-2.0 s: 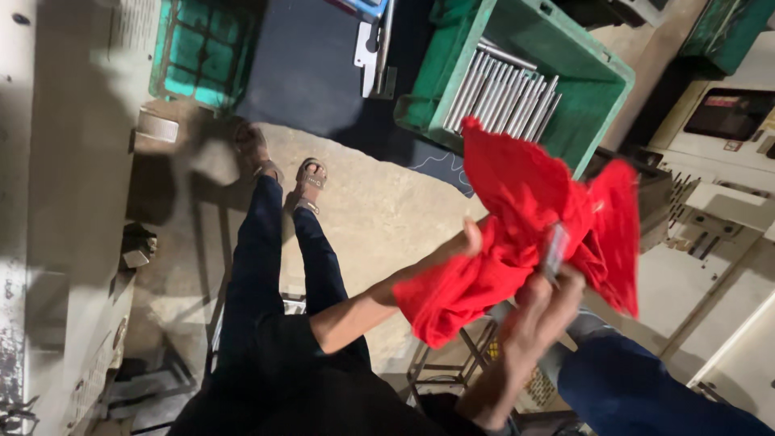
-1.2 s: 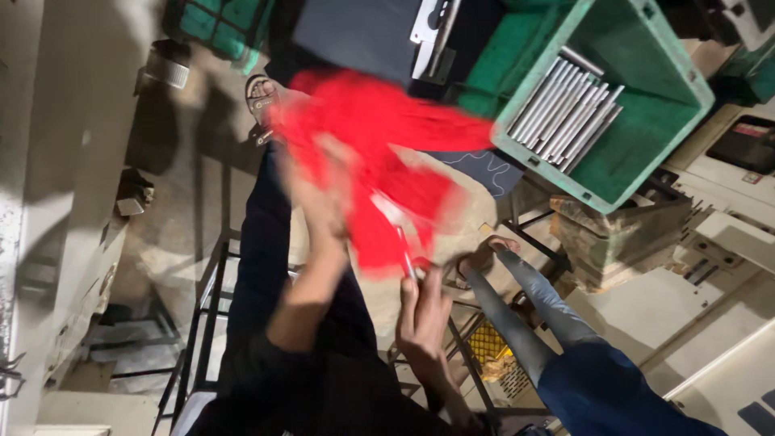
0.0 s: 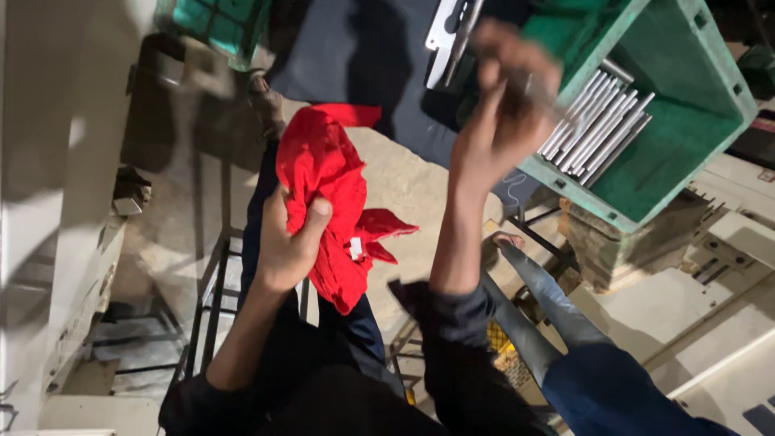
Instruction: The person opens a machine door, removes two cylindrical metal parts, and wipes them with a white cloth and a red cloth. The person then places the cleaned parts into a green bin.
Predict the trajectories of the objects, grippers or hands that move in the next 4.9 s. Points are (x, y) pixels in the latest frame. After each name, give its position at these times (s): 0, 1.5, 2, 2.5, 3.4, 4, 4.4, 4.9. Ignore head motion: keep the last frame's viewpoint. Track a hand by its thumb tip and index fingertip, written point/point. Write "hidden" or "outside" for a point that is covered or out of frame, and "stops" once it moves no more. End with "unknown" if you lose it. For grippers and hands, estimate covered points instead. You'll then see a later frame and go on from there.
red cloth: (329, 200) (317, 188) (318, 187) (328, 188) (343, 193) (629, 434) outside outside
cylindrical metal rod: (533, 97) hidden hidden (453, 64) (476, 46) outside outside outside
cylindrical metal rod: (463, 41) (463, 41) (463, 41) (463, 41) (463, 38) outside outside outside
left hand: (325, 201)/(321, 178) (312, 162)/(312, 153) (317, 153)/(318, 143) (305, 162)/(307, 148) (367, 168)/(375, 150) unknown
right hand: (492, 72)/(499, 68) outside outside (425, 80)/(439, 84) (448, 69)/(458, 74) outside outside outside

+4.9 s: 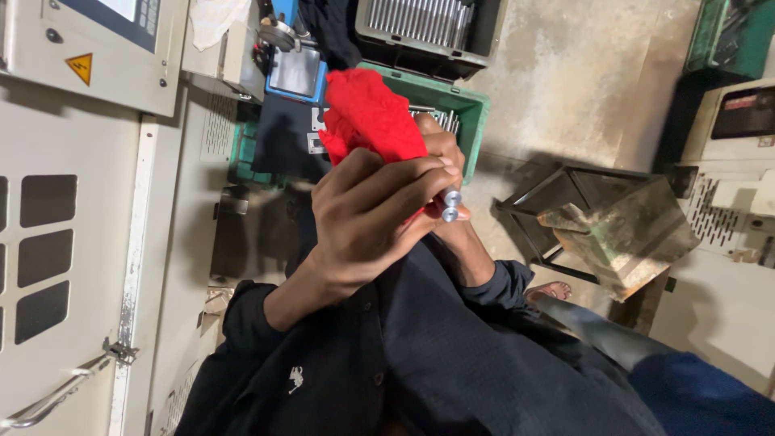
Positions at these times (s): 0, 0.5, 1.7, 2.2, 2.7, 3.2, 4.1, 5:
red cloth: (369, 121) (372, 203) (383, 183) (426, 129) (417, 129) stops
cylindrical metal rod: (452, 199) (414, 140) (431, 134) (459, 117) (272, 213) (216, 207) (202, 202) (234, 195)
cylindrical metal rod: (449, 214) (402, 155) (417, 148) (445, 122) (265, 219) (189, 224) (176, 201) (202, 199)
flat metal snap gauge: (316, 143) (316, 143) (316, 143) (316, 143) (316, 143) (295, 159) (238, 202) (256, 197)
left hand: (444, 211)/(447, 175) (409, 137)/(407, 117) (419, 125)/(413, 72) (391, 100)/(406, 96) (272, 210)/(281, 206) (220, 222)/(219, 219) (197, 210)/(191, 211) (222, 202)/(226, 204)
right hand: (392, 162)/(400, 140) (405, 188)/(412, 144) (436, 172)/(418, 148) (451, 144)/(444, 126) (310, 189)/(303, 181) (325, 159)/(311, 140) (226, 175)/(218, 181) (239, 167)/(235, 179)

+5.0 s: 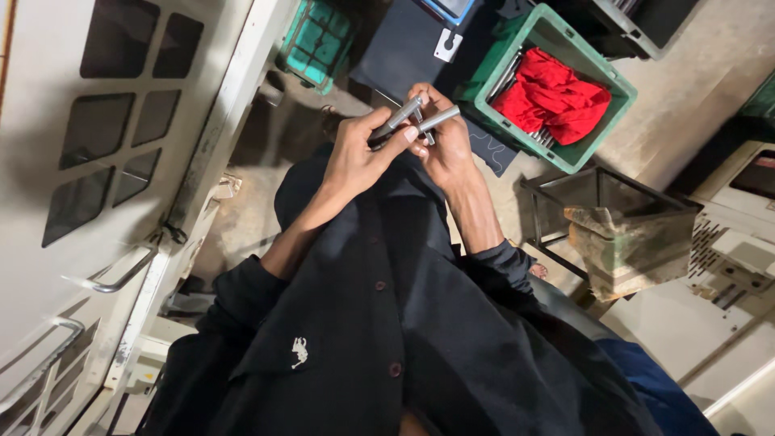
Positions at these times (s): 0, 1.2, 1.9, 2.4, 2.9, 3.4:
cylindrical metal rod: (424, 126) (450, 116) (442, 109) (435, 109) (417, 124) (407, 112)
cylindrical metal rod: (395, 120) (412, 114) (401, 111) (396, 109) (394, 119) (383, 108)
flat metal snap gauge: (423, 128) (442, 118) (435, 112) (430, 113) (410, 113) (418, 82)
left hand: (413, 130)/(405, 130) (437, 126)/(431, 123) (428, 121)/(424, 118) (422, 120)/(419, 117) (426, 136)/(411, 131) (405, 121)/(400, 124)
right hand: (424, 91)/(412, 102) (443, 79)/(430, 90) (436, 79)/(424, 88) (433, 76)/(418, 92) (410, 76)/(407, 104) (432, 57)/(419, 68)

